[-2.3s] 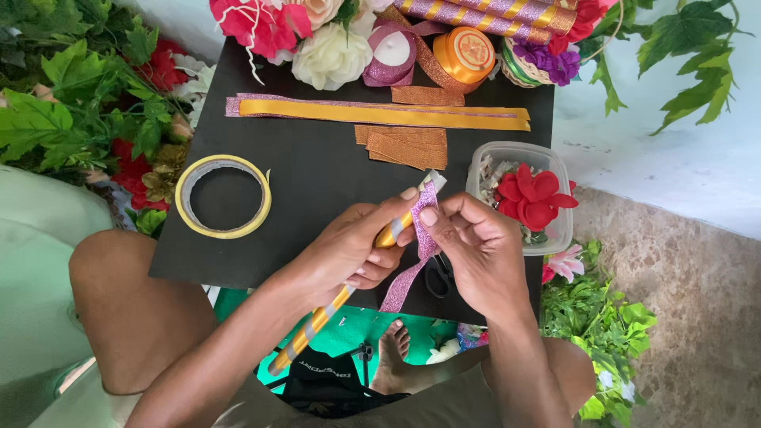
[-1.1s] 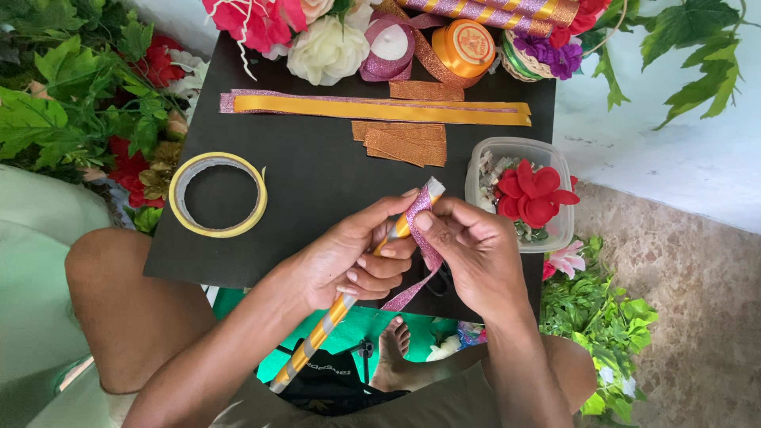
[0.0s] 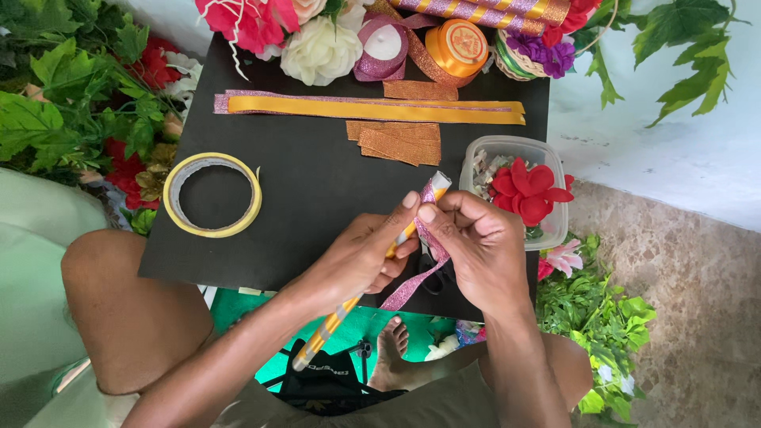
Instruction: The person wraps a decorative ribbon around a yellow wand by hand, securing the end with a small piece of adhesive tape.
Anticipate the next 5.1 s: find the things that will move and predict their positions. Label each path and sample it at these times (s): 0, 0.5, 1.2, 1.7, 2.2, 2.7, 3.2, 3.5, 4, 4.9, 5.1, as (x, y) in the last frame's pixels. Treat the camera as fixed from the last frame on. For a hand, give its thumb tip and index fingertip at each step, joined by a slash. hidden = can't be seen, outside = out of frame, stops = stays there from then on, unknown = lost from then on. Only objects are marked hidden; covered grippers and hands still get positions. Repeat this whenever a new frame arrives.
left hand: (415, 195)/(406, 256) (403, 180)/(391, 241) (406, 180)/(391, 244) (422, 197)/(406, 257) (409, 182)/(392, 243) (410, 183)/(391, 245) (406, 187)/(388, 246) (409, 194)/(389, 251) (419, 194)/(401, 252) (403, 178)/(390, 241) (406, 181)/(390, 244)

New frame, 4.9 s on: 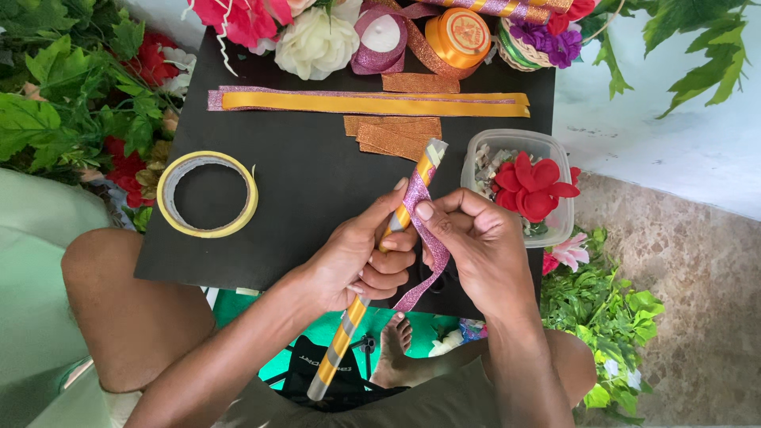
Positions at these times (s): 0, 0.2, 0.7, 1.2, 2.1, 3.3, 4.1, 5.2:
yellow striped wand: (376, 270) (375, 272) (377, 277) (382, 256) (374, 260) (382, 252) (378, 255) (394, 246)
left hand: (402, 175)/(389, 240) (404, 179)/(389, 243) (408, 185)/(393, 251) (414, 188)/(401, 248) (402, 174)/(388, 240) (418, 195)/(400, 248) (404, 180)/(385, 241) (419, 193)/(404, 253)

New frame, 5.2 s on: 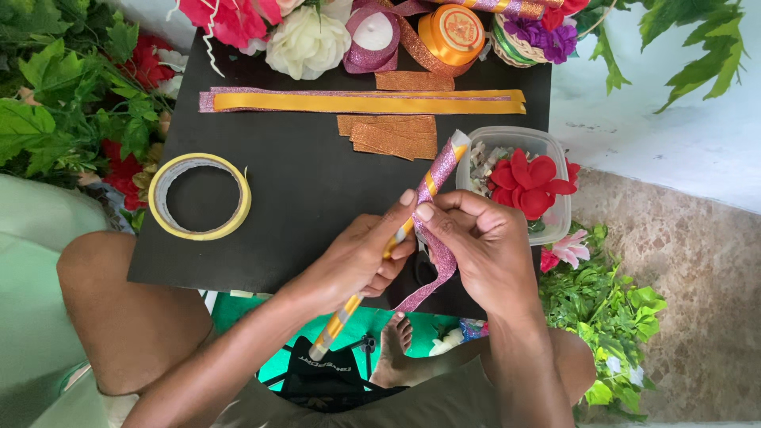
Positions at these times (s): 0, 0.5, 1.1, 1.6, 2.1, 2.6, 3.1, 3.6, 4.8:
pink glitter ribbon: (435, 240) (426, 235) (425, 236) (429, 241) (430, 235) (422, 230) (422, 233) (423, 239) (420, 227)
left hand: (413, 192)/(399, 253) (400, 179)/(388, 239) (397, 176)/(383, 242) (401, 183)/(384, 247) (409, 184)/(398, 248) (399, 173)/(387, 238) (399, 175)/(384, 241) (400, 186)/(384, 249) (400, 171)/(386, 236)

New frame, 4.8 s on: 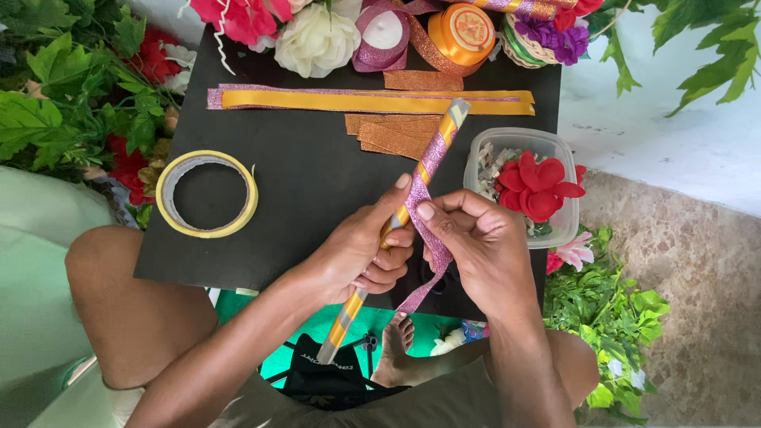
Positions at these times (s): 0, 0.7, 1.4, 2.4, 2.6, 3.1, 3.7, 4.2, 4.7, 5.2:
yellow striped wand: (392, 232) (394, 240) (400, 225) (392, 231) (392, 232) (406, 219) (394, 216) (395, 224) (399, 228) (414, 213)
left hand: (408, 171)/(393, 236) (408, 180)/(389, 245) (413, 186)/(400, 242) (409, 177)/(388, 241) (408, 179)/(389, 242) (423, 188)/(410, 251) (403, 176)/(392, 236) (407, 177)/(385, 240) (408, 184)/(387, 248) (421, 188)/(409, 246)

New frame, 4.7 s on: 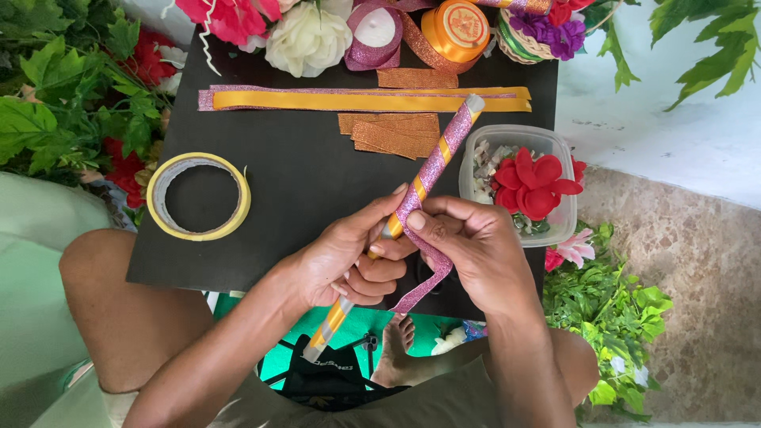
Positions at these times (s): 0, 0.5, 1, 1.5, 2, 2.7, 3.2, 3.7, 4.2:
yellow striped wand: (392, 228) (408, 213) (402, 208) (397, 211) (400, 216) (413, 204) (405, 202) (405, 206) (408, 214)
left hand: (401, 184)/(380, 249) (414, 188)/(403, 247) (405, 189)/(393, 237) (402, 169)/(386, 237) (402, 177)/(384, 244) (413, 186)/(400, 244) (398, 176)/(392, 237) (402, 173)/(389, 239) (403, 184)/(388, 246)

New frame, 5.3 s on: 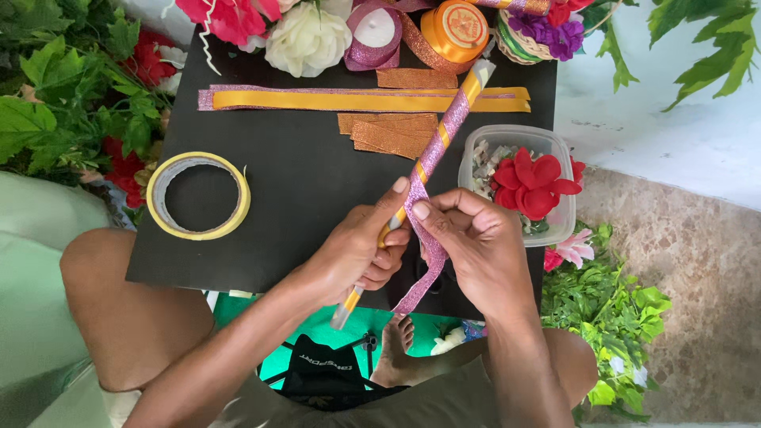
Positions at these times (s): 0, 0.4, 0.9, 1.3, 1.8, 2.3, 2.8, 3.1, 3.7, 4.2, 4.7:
yellow striped wand: (411, 195) (408, 197) (409, 200) (412, 203) (423, 190) (415, 184) (414, 186) (414, 191) (416, 197) (425, 186) (414, 177)
left hand: (403, 177)/(390, 238) (401, 173)/(386, 237) (400, 178)/(385, 241) (404, 181)/(387, 247) (415, 184)/(398, 244) (399, 189)/(388, 234) (408, 176)/(388, 238) (407, 175)/(386, 241) (408, 182)/(391, 249) (415, 186)/(403, 246) (405, 174)/(390, 235)

